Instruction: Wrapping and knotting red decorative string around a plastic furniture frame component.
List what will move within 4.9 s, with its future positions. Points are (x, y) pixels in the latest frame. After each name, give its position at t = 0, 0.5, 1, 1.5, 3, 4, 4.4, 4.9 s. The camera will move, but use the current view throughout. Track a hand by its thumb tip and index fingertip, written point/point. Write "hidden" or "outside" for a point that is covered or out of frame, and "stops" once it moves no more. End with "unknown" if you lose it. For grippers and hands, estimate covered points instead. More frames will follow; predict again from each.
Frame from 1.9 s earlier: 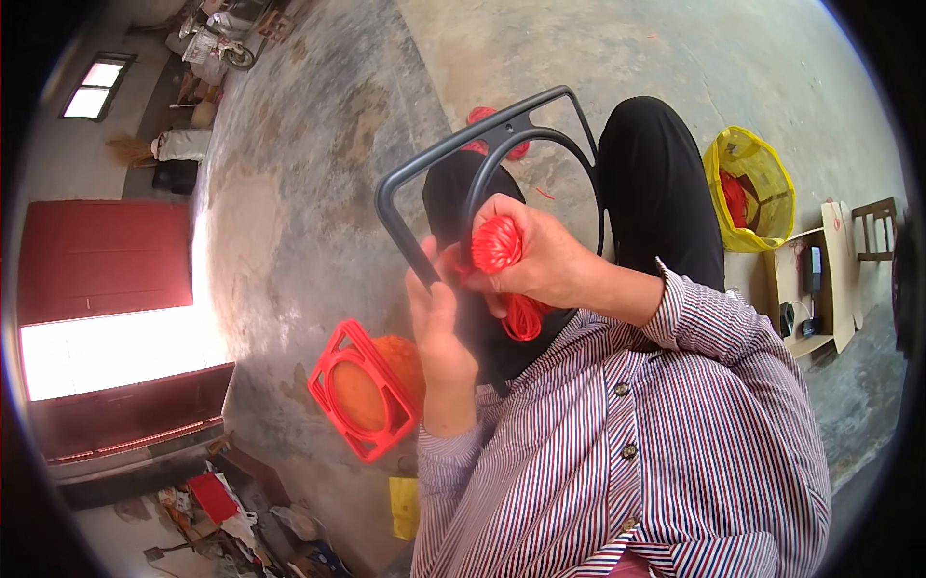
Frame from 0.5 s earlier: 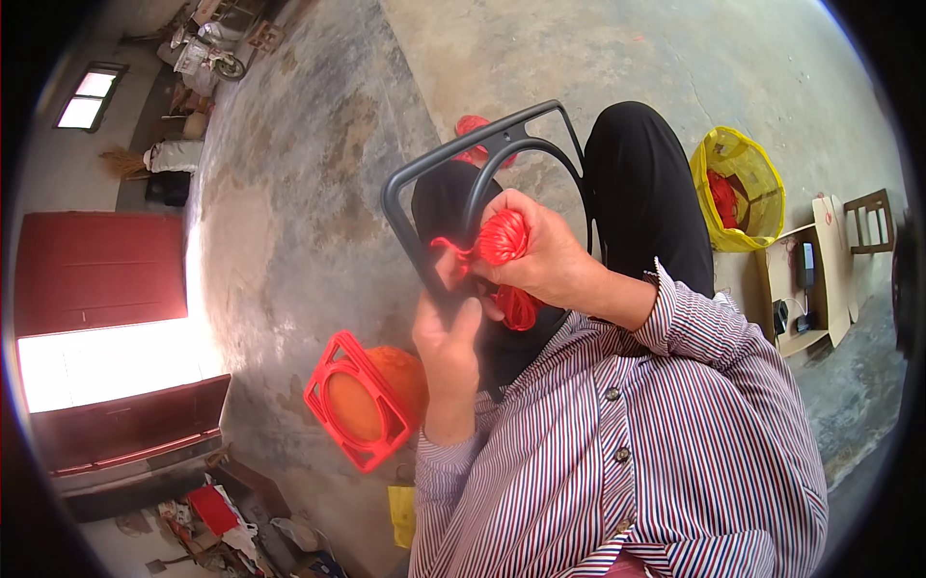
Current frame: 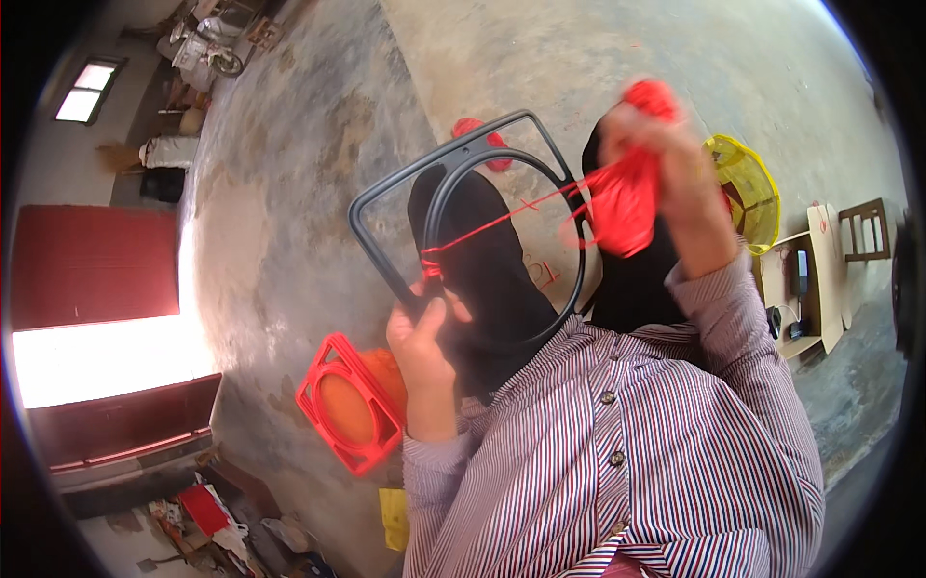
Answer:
bundle of red string: (631, 176) (599, 222) (557, 271) (520, 287) (464, 323) (467, 337) (480, 335) (469, 345)
red-handled scissors: hidden hidden hidden hidden (655, 299) (700, 157) (508, 271) (523, 307)
left hand: (447, 299)/(438, 279) (448, 297)/(437, 277) (433, 292)/(398, 275) (518, 305)/(499, 261) (476, 312)/(471, 308) (462, 326)/(442, 293) (478, 325)/(460, 296) (479, 335)/(468, 327)
right hand: (617, 125)/(621, 122) (576, 173)/(583, 166) (525, 238)/(536, 227) (522, 277)/(508, 248) (658, 323)/(663, 317) (698, 184)/(679, 159) (532, 306)/(536, 289) (531, 332)/(542, 304)

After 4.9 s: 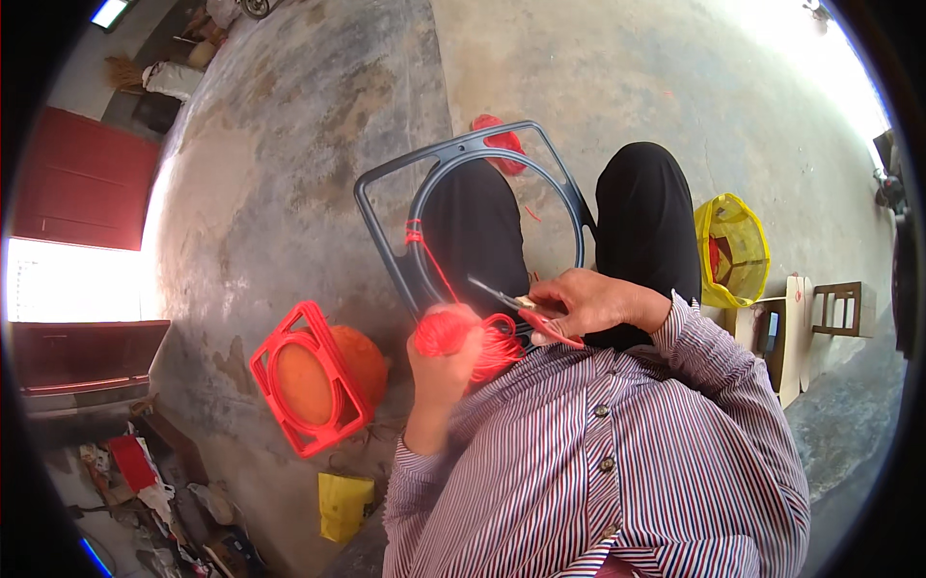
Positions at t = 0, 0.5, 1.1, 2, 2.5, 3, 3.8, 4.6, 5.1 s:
bundle of red string: (466, 341) (472, 349) (477, 350) (476, 356) (455, 350) (469, 349) (505, 343) (510, 342) (512, 344)
red-handled scissors: (527, 312) (515, 317) (492, 317) hidden hidden hidden hidden hidden hidden
short piece of red string: hidden hidden hidden (403, 231) (403, 231) (403, 231) (413, 229) (410, 229) (425, 225)
left hand: (477, 333)/(469, 322) (483, 336)/(475, 331) (488, 337)/(476, 334) (498, 347)/(486, 330) (460, 340)/(451, 330) (480, 345)/(470, 336) (525, 341)/(514, 338) (532, 339)/(520, 336) (535, 340)/(520, 337)
right hand: (534, 338)/(543, 313) (509, 340)/(528, 319) (489, 337)/(508, 327) (665, 255)/(667, 269) (671, 298)/(669, 312) (679, 263)/(675, 277) (440, 232)/(441, 225) (438, 189)/(435, 188) (444, 217)/(456, 218)

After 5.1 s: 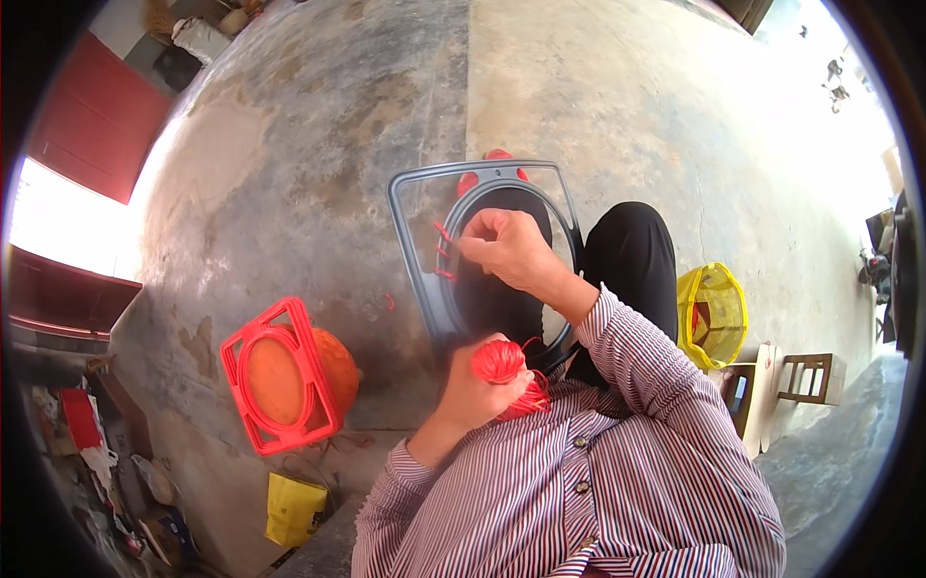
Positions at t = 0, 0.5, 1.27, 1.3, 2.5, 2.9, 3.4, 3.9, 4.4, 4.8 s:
bundle of red string: (508, 376) (505, 375) (478, 375) (478, 376) (546, 257) (578, 264) (580, 282) (576, 297) (655, 250) (538, 343)
short piece of red string: (444, 247) (447, 253) (686, 281) (680, 285) hidden hidden hidden hidden hidden hidden
left hand: (530, 374)/(516, 369) (527, 373)/(514, 369) (494, 368)/(487, 360) (492, 368)/(486, 360) (492, 358)/(506, 317) (500, 345)/(502, 325) (513, 356)/(511, 335) (521, 357)/(519, 325) (492, 350)/(490, 350) (504, 340)/(501, 338)
right hand: (461, 243)/(471, 246) (471, 244)/(482, 254) (712, 320)/(714, 324) (704, 327)/(706, 331) (594, 201)/(541, 216) (595, 226)/(575, 227) (597, 248)/(575, 248) (592, 263)/(567, 263) (675, 229)/(663, 225) (534, 348)/(521, 328)

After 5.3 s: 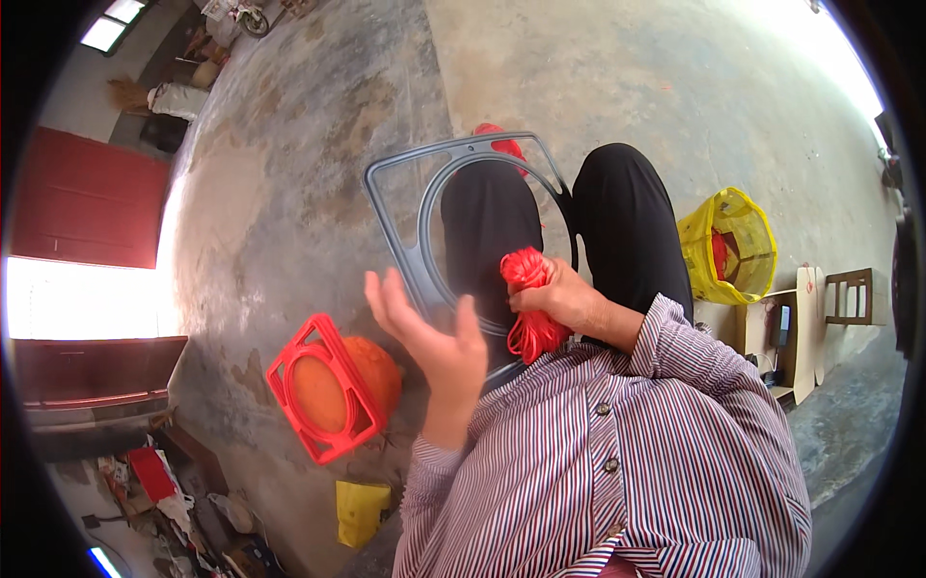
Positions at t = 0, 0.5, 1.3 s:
gray plastic frame with round opening: (477, 249) (488, 258) (500, 239)
bundle of red string: (531, 301) (533, 298) (511, 304)
left hand: (461, 298)/(391, 274) (441, 256)/(434, 240) (460, 283)/(456, 270)
right hand: (514, 305)/(513, 295) (516, 302)/(514, 289) (494, 316)/(485, 299)

